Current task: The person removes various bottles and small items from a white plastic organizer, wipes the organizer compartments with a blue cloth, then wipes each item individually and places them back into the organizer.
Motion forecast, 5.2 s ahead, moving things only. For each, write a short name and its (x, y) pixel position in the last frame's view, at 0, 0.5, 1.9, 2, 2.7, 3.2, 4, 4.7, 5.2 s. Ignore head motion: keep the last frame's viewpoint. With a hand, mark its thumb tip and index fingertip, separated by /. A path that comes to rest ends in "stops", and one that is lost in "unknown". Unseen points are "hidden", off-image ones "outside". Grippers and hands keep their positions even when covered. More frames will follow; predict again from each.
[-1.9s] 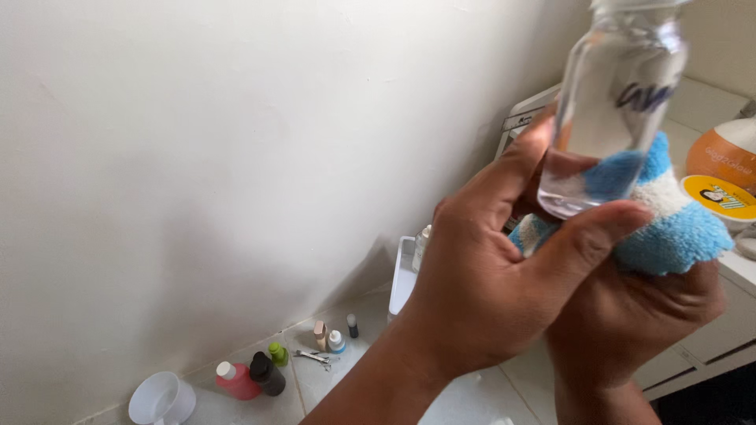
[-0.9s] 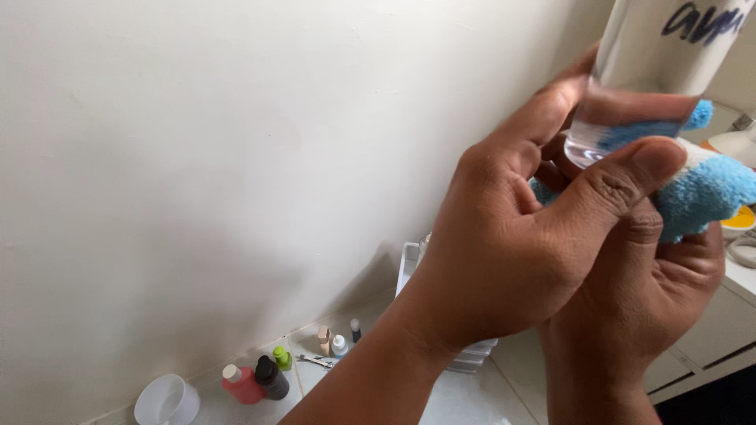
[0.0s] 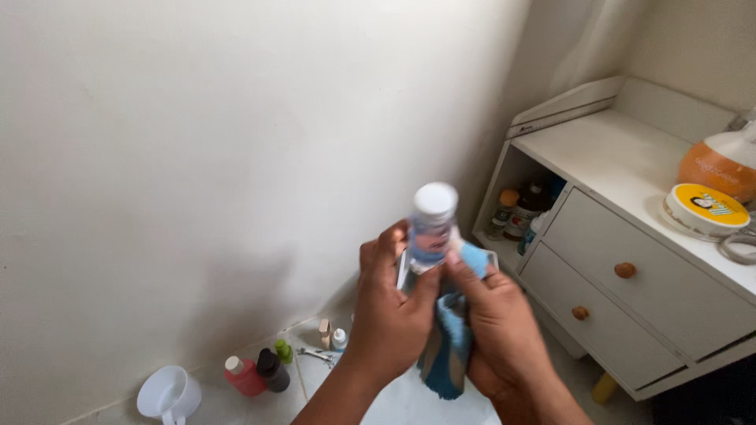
clear bottle with white cap and handwriting: (431, 227) (374, 256) (361, 335) (361, 335) (376, 314) (460, 242) (471, 245) (456, 256) (453, 256)
blue and white striped cloth: (452, 316) (388, 286) (383, 346) (383, 348) (400, 343) (493, 324) (528, 308) (544, 325) (540, 330)
left hand: (437, 268)/(414, 223) (387, 301)/(361, 259) (368, 324)/(377, 315) (365, 323)/(375, 316) (372, 308)/(374, 287) (458, 238)/(458, 221) (477, 239)/(486, 235) (456, 246)/(464, 238) (456, 249)/(458, 241)
right hand: (455, 252)/(435, 258) (398, 327)/(390, 291) (355, 370)/(358, 321) (358, 374)/(357, 335) (379, 365)/(388, 349) (481, 284)/(479, 257) (530, 255)/(531, 264) (542, 271)/(567, 273) (526, 286)/(535, 275)

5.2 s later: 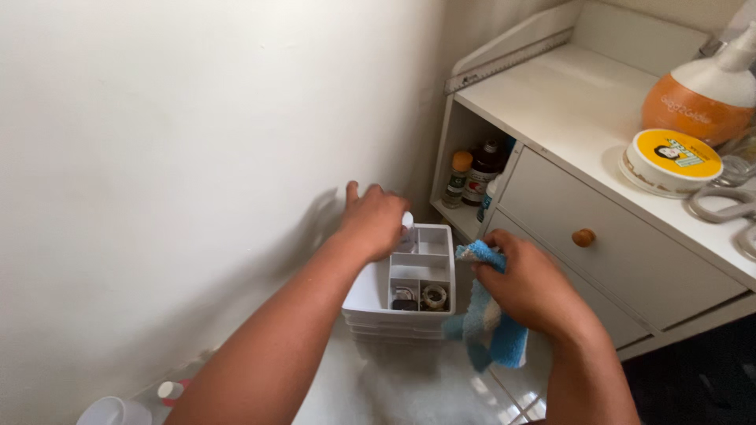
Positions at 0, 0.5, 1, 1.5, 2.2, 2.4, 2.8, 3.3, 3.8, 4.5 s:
blue and white striped cloth: (489, 313) (468, 322) (410, 330) (328, 376) (325, 363) (314, 344) (307, 356) (333, 349) (340, 353) (324, 372)
dark brown bottle with black cap: (180, 400) (180, 400) (180, 400) (180, 400) (190, 409) (197, 403) (225, 363) (214, 335) (234, 353) (197, 338)
left hand: (400, 230)/(402, 219) (399, 228)/(408, 219) (359, 216)/(358, 190) (236, 328)/(228, 334) (216, 389)/(221, 382) (220, 371)/(225, 362) (242, 301)/(258, 302) (266, 321)/(282, 302) (305, 339)/(302, 309) (279, 327)/(272, 307)
right hand: (471, 266)/(482, 250) (439, 282)/(449, 273) (395, 326)/(393, 295) (320, 353)/(340, 356) (325, 340)/(338, 344) (316, 318)/(317, 342) (308, 342)/(301, 328) (317, 314)/(324, 305) (325, 308)/(339, 308) (310, 393)/(316, 359)

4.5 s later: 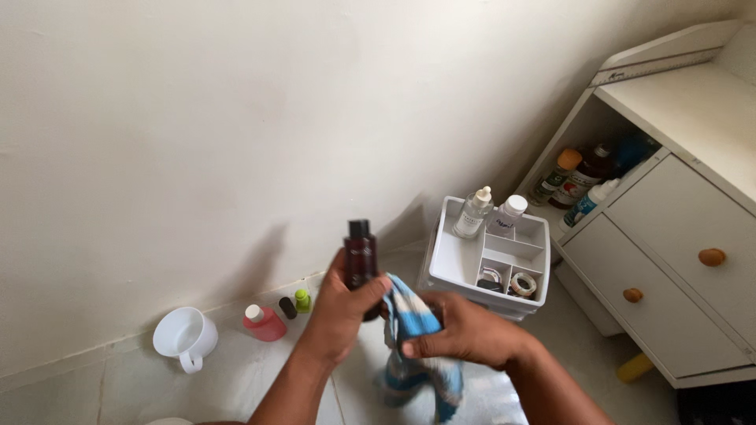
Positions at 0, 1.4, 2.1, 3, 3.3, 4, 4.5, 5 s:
blue and white striped cloth: (417, 336) (424, 325) (393, 270) (416, 263) (422, 276) (385, 285) (405, 298) (426, 376)
dark brown bottle with black cap: (361, 267) (386, 285) (372, 260) (391, 313) (399, 334) (361, 265) (382, 282) (408, 292)
left hand: (386, 281)/(375, 261) (408, 312)/(407, 267) (354, 265)/(392, 265) (398, 288)/(417, 282) (400, 286)/(421, 312) (346, 272)/(370, 266) (392, 289)/(396, 279) (433, 305)/(401, 270)
right hand: (410, 352)/(402, 322) (424, 333)/(407, 286) (379, 328)/(381, 287) (401, 298)/(397, 275) (417, 297)/(414, 290) (381, 310)/(376, 286) (415, 284)/(384, 300) (413, 295)/(395, 306)

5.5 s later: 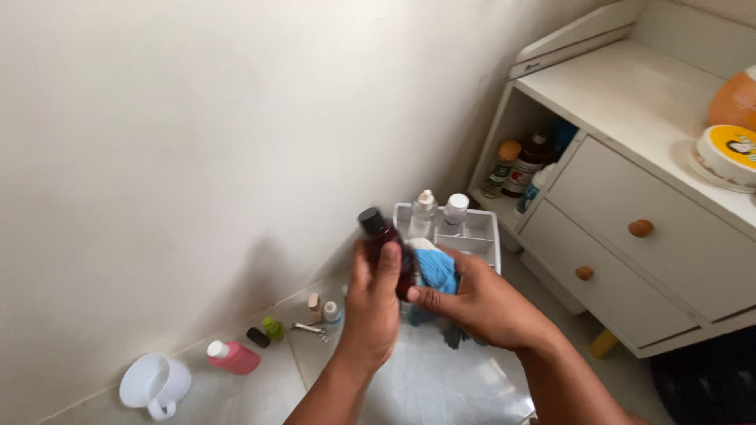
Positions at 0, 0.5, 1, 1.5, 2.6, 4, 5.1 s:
blue and white striped cloth: (435, 274) (548, 237) (577, 244) (560, 250) (462, 252) (373, 329) (371, 293)
dark brown bottle with black cap: (387, 251) (472, 192) (505, 194) (489, 216) stops
small beige foundation bottle with rose-gold cap: (314, 308) (314, 308) hidden hidden hidden (299, 290) (359, 314)
left hand: (385, 249)/(392, 238) (491, 188)/(474, 183) (526, 202)/(509, 187) (492, 225)/(491, 208) (422, 232)/(431, 210) (302, 295)/(292, 288) (369, 319)/(378, 303)
right hand: (404, 291)/(409, 260) (537, 212)/(544, 216) (570, 220)/(571, 230) (551, 221)/(550, 224) (460, 257)/(451, 244) (372, 328)/(369, 323) (368, 298)/(370, 301)

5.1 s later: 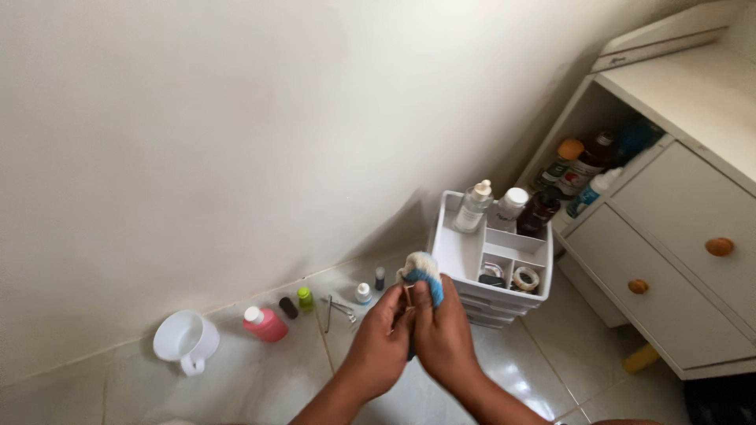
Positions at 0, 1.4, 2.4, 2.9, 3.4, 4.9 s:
blue and white striped cloth: (422, 277) (390, 297) (410, 306) (449, 272) (512, 279) (606, 330)
small beige foundation bottle with rose-gold cap: (409, 297) (368, 274) (386, 288) (421, 256) (485, 242) (556, 249)
left hand: (417, 305)/(427, 289) (354, 278)/(377, 264) (378, 292)/(403, 279) (421, 262)/(438, 253) (477, 222)/(494, 229) (548, 263)/(544, 240)
right hand: (420, 283)/(418, 285) (389, 322)/(370, 329) (404, 308)/(395, 332) (446, 269)/(433, 283) (521, 248)/(497, 259) (603, 263)/(600, 256)

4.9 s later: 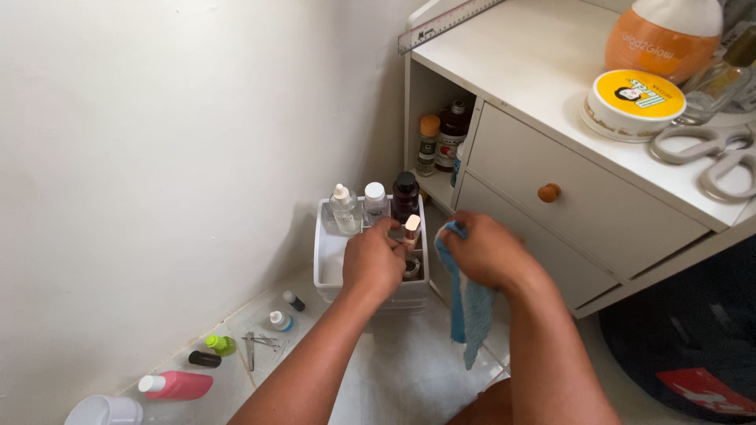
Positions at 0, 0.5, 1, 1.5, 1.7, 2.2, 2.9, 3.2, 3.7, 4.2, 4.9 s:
blue and white striped cloth: (467, 295) (455, 302) (449, 302) (441, 294) (441, 294) (442, 292) (447, 291) (444, 294) (451, 296) (452, 298) (317, 365)
small beige foundation bottle with rose-gold cap: (410, 233) (407, 234) (407, 232) (408, 232) (407, 233) (399, 229) (411, 223) (410, 227) (413, 234) (418, 241) (392, 242)
left hand: (404, 249)/(399, 227) (401, 243)/(400, 227) (393, 237)/(393, 226) (400, 237)/(393, 223) (409, 238)/(401, 225) (409, 228)/(399, 219) (421, 224)/(409, 222) (419, 233)/(408, 225) (399, 242)/(407, 206) (394, 253)/(414, 225) (304, 368)/(299, 368)
right hand: (445, 235)/(452, 226) (435, 244)/(434, 232) (431, 243)/(428, 231) (428, 235)/(427, 220) (428, 235)/(425, 222) (431, 229)/(429, 217) (435, 230)/(433, 218) (433, 236)/(430, 228) (438, 236)/(433, 225) (433, 237)/(424, 219) (315, 347)/(312, 340)

